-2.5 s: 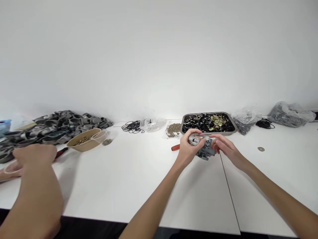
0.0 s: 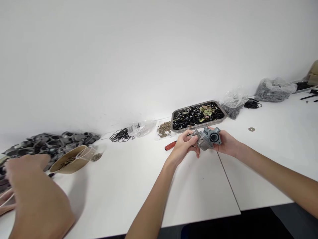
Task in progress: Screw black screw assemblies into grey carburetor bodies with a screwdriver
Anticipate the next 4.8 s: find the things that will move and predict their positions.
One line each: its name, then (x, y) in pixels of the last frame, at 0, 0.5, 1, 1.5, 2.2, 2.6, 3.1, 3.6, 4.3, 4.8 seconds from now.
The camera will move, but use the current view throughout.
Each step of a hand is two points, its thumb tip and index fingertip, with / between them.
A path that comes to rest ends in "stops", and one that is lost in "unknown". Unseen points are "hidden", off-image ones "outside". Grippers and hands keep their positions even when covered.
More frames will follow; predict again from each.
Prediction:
grey carburetor body: (207, 138) (206, 138) (206, 142) (203, 160) (204, 159) stops
black-headed screw assembly: hidden hidden hidden hidden (186, 143) (187, 144) (178, 139) (178, 159) (187, 160) (198, 162)
left hand: (199, 136)/(194, 138) (199, 137)/(199, 137) (200, 142)/(200, 135) (191, 135)/(192, 135) (193, 142)/(192, 140) (191, 148)/(193, 145) (188, 137)/(182, 138) (182, 157)/(176, 157) (189, 155)/(185, 164) (200, 166)/(196, 164)
right hand: (207, 127)/(206, 135) (207, 125)/(210, 132) (206, 131)/(210, 135) (203, 171)/(205, 157) (207, 136)/(216, 141) (207, 135)/(213, 143) (206, 135)/(209, 145) (204, 137)/(208, 148) (204, 154)/(197, 149) (205, 157)/(206, 156)

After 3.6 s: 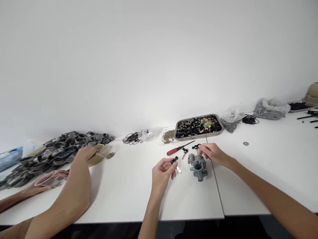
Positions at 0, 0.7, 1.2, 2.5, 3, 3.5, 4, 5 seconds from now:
black-headed screw assembly: (176, 163) (183, 166) (191, 168) stops
left hand: (178, 162)/(174, 162) (184, 161)/(181, 169) (192, 171)/(191, 170) (190, 165)/(191, 169) (189, 166)/(190, 167) (189, 165)/(190, 171) (192, 167)/(189, 167) (190, 169)/(189, 165)
right hand: (199, 147)/(202, 157) (197, 161)/(193, 157) (198, 164)/(200, 163) (201, 174)/(199, 164) stops

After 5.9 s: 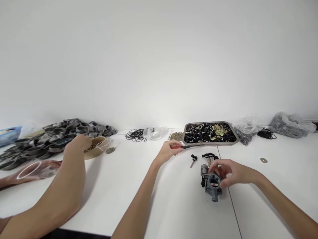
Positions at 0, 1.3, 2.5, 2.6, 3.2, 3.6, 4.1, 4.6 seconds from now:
red-handled screwdriver: (179, 147) (158, 141) stops
brass valve disc: hidden hidden hidden (222, 131) (217, 138) (215, 173) (215, 180) (215, 183)
left hand: (184, 149)/(182, 146) (158, 134)/(155, 138) (156, 135)/(153, 138) stops
right hand: (220, 189)/(211, 174) (219, 183)/(212, 173) (223, 135)/(221, 132) (222, 134)/(221, 133) (216, 136)/(216, 139) (215, 170)/(214, 173) (214, 180)/(210, 181) (213, 179)/(204, 174)

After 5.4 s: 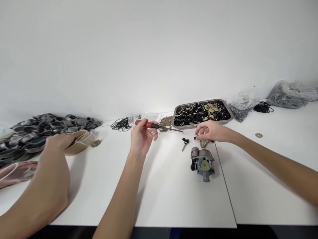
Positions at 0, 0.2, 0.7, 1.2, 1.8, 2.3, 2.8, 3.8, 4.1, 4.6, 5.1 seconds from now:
red-handled screwdriver: (152, 125) (159, 126) (161, 127) (159, 126) (153, 116) (130, 78) (137, 94) (187, 124) (189, 124) (195, 126) (195, 125)
tiny metal screw: (182, 131) (191, 136) (193, 137) (193, 135) (193, 121) (200, 103) (182, 136) (188, 149) (189, 151) (192, 154) (192, 150)
left hand: (148, 118)/(148, 124) (156, 119)/(156, 124) (159, 118)/(158, 123) (156, 118)/(155, 125) (151, 108)/(149, 114) (125, 67)/(134, 70) (96, 54)/(149, 91) (201, 121)/(199, 130) (205, 136)/(200, 131) (210, 135)/(209, 131) (207, 130)/(216, 111)
right hand: (195, 139)/(197, 136) (194, 142)/(196, 135) (191, 141)/(193, 138) (192, 137)/(193, 134) (196, 121)/(195, 119) (204, 108)/(204, 106) (214, 180)/(186, 160) (209, 181)/(190, 167) stops

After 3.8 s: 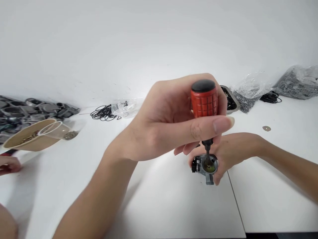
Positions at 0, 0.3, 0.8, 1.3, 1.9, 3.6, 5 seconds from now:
black-headed screw assembly: (195, 165) (195, 166) (194, 166) (195, 165) (198, 172) stops
red-handled screwdriver: (205, 113) (207, 115) (213, 119) (218, 117) (224, 123) hidden (250, 134)
tiny metal screw: hidden (208, 166) (208, 166) (216, 166) hidden hidden hidden
right hand: (216, 187)/(192, 168) (216, 189)/(193, 167) (215, 189)/(192, 168) (217, 189)/(193, 169) (227, 188)/(191, 155) unknown

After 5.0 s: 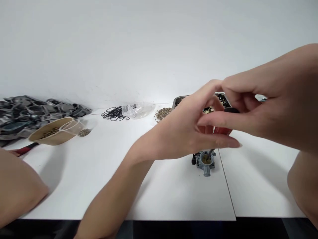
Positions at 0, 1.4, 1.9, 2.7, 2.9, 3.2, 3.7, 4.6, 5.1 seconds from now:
red-handled screwdriver: (224, 127) (220, 133) (216, 132) (214, 129) (213, 131) (214, 129) (215, 127) (213, 131) (222, 134)
left hand: (242, 145)/(245, 111) (229, 145)/(256, 112) (225, 134)/(246, 105) (228, 137)/(237, 115) (227, 141)/(237, 111) (221, 138)/(241, 114) (232, 140)/(239, 109) (227, 142)/(223, 126) (224, 138)/(244, 132)
right hand: (206, 116)/(244, 126) (225, 115)/(225, 121) (221, 113)/(216, 126) (235, 97)/(223, 113) unknown

